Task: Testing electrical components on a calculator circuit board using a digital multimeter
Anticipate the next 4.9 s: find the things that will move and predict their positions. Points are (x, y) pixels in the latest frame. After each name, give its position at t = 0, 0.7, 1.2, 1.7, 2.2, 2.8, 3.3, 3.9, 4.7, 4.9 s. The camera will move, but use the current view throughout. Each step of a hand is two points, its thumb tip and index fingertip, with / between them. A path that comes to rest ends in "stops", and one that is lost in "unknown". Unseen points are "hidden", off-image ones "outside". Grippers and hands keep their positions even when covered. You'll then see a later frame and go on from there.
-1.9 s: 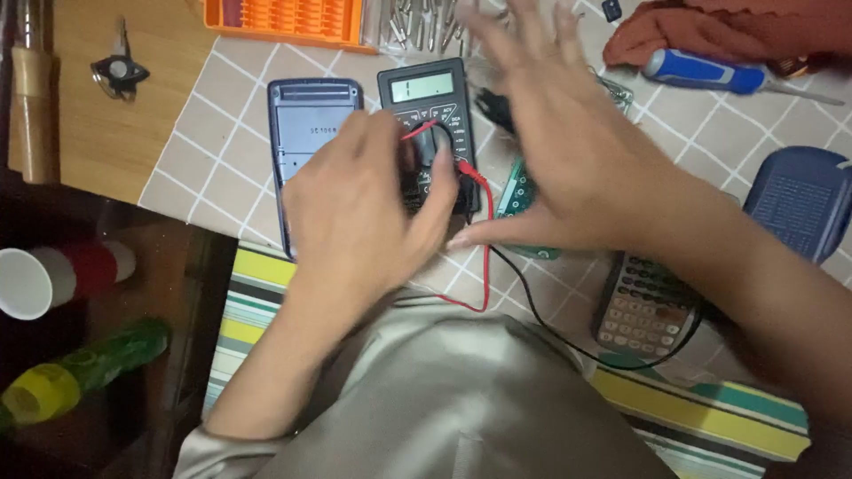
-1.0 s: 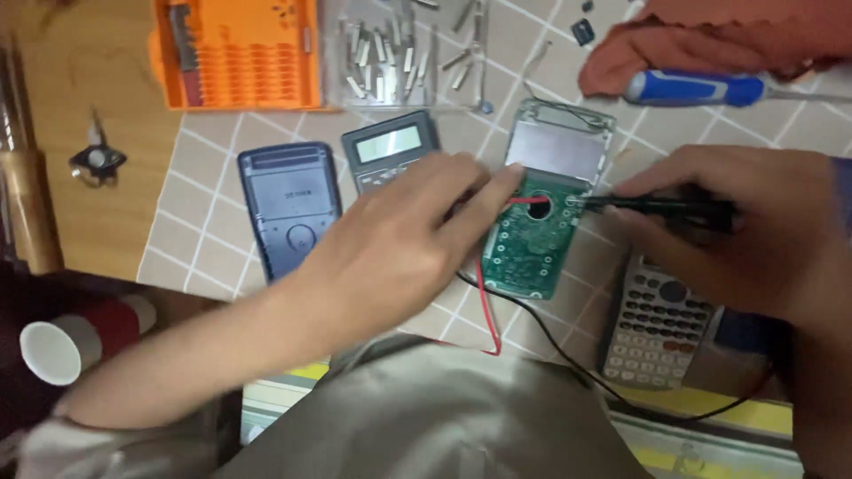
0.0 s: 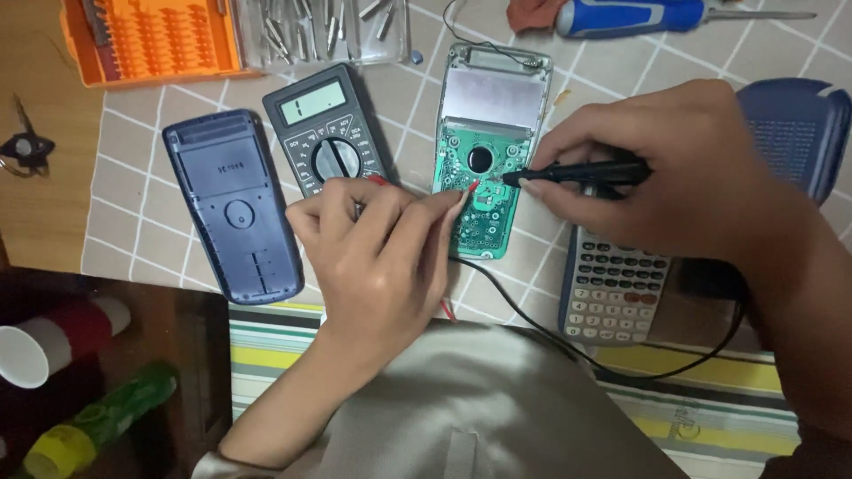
black multimeter probe: (580, 174) (569, 177) (568, 178) (566, 179) (566, 181) stops
left hand: (455, 192)/(454, 196) (462, 194)/(467, 185) (446, 209)/(458, 181) (456, 196)/(452, 195) (456, 195)/(453, 191) (467, 188)/(460, 188) (470, 189)/(464, 188) (465, 190)/(462, 189) (478, 188)/(458, 192) (475, 188)/(455, 192)
right hand: (523, 186)/(538, 171) (517, 188)/(521, 173) (517, 194)/(519, 176) (513, 195)/(515, 177) (512, 199)/(517, 182) stops

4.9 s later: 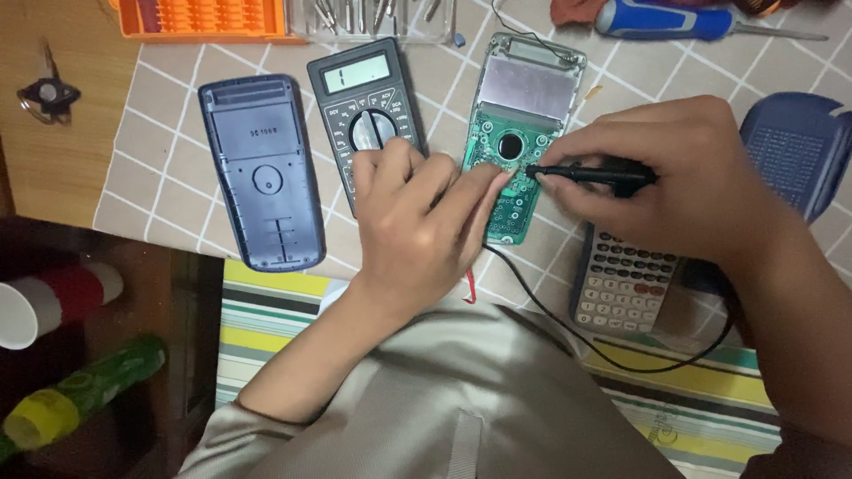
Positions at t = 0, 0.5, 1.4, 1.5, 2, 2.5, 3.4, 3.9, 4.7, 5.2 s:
left hand: (507, 166)/(488, 168) (505, 166)/(486, 174) (507, 164)/(488, 173) (507, 164)/(489, 170) (518, 164)/(498, 169) (470, 170)/(475, 165) (459, 175)/(490, 177) (462, 173)/(490, 177) (461, 177)/(489, 178) (455, 183)/(491, 177)
right hand: (540, 183)/(544, 169) (541, 182)/(543, 170) (540, 188)/(543, 170) (540, 185)/(543, 170) (532, 199)/(533, 178) (543, 184)/(547, 166) (529, 197)/(535, 177) (529, 192)/(532, 178) stops

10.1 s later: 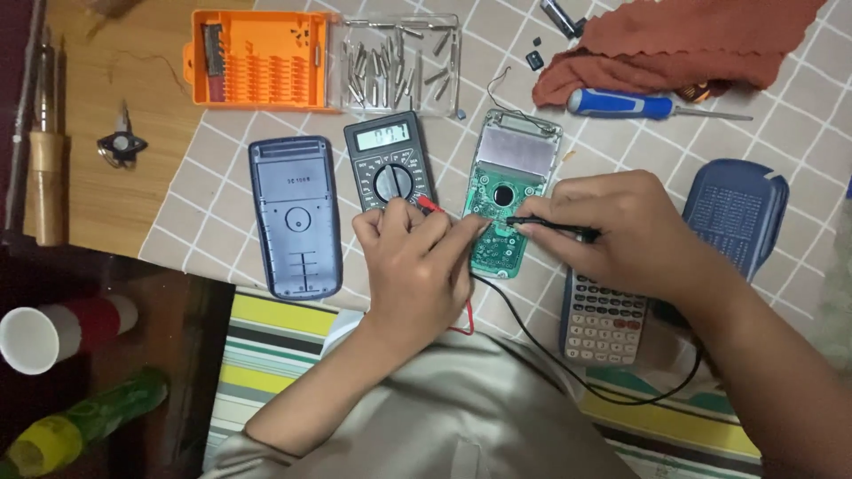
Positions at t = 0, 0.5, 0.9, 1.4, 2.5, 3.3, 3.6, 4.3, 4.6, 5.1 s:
red multimeter probe: (469, 230) (467, 233) (467, 234) (465, 234) (489, 245) stops
black multimeter probe: (554, 226) (553, 227) (553, 228) (551, 233) (577, 231) (576, 231) stops
left hand: (453, 230)/(483, 221) (459, 227)/(482, 221) (459, 228)/(481, 225) (462, 226)/(481, 223) (491, 234)/(496, 238) (496, 235)/(504, 243) (489, 231)/(502, 242) (485, 230)/(499, 239) (481, 229)/(498, 236) (497, 232)/(503, 233)
right hand: (518, 235)/(515, 219) (518, 237)/(516, 217) (521, 239)/(516, 218) (519, 239)/(514, 222) (533, 246)/(534, 235) (531, 243)/(536, 235) stops

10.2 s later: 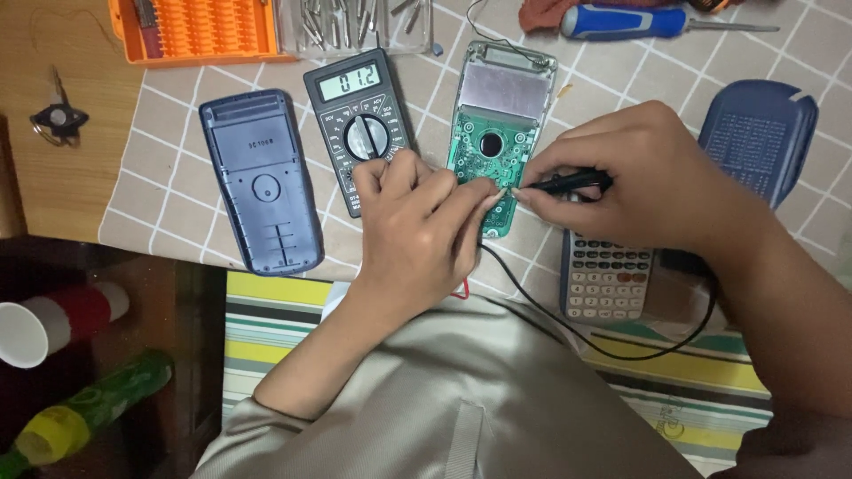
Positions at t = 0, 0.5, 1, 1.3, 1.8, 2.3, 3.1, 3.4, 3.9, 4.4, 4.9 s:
red multimeter probe: (485, 201) (484, 201) (482, 201) (480, 201) (480, 206) (437, 225) (446, 224) (447, 223) (448, 224) (445, 224) (404, 197)
black multimeter probe: (567, 182) (566, 184) (565, 183) (565, 183) (563, 185) (556, 186) (530, 202) (528, 204) (529, 204) (528, 206) (589, 162)
left hand: (491, 186)/(490, 188) (489, 185)/(488, 188) (487, 185)/(488, 188) (487, 187)/(486, 189) (490, 191)/(488, 193) (449, 217)/(446, 218) (452, 219)/(459, 216) (456, 216)/(459, 216) (450, 217)/(459, 217) (447, 213)/(452, 217) (412, 191)/(382, 211)
right hand: (517, 200)/(526, 188) (518, 200)/(527, 186) (519, 199)/(527, 190) (517, 202)/(522, 189) (516, 201)/(520, 193) (507, 199)/(514, 186) (490, 218)/(493, 202) (488, 218)/(494, 201) (490, 219)/(492, 203) (488, 222)/(491, 209) (530, 172)/(542, 162)

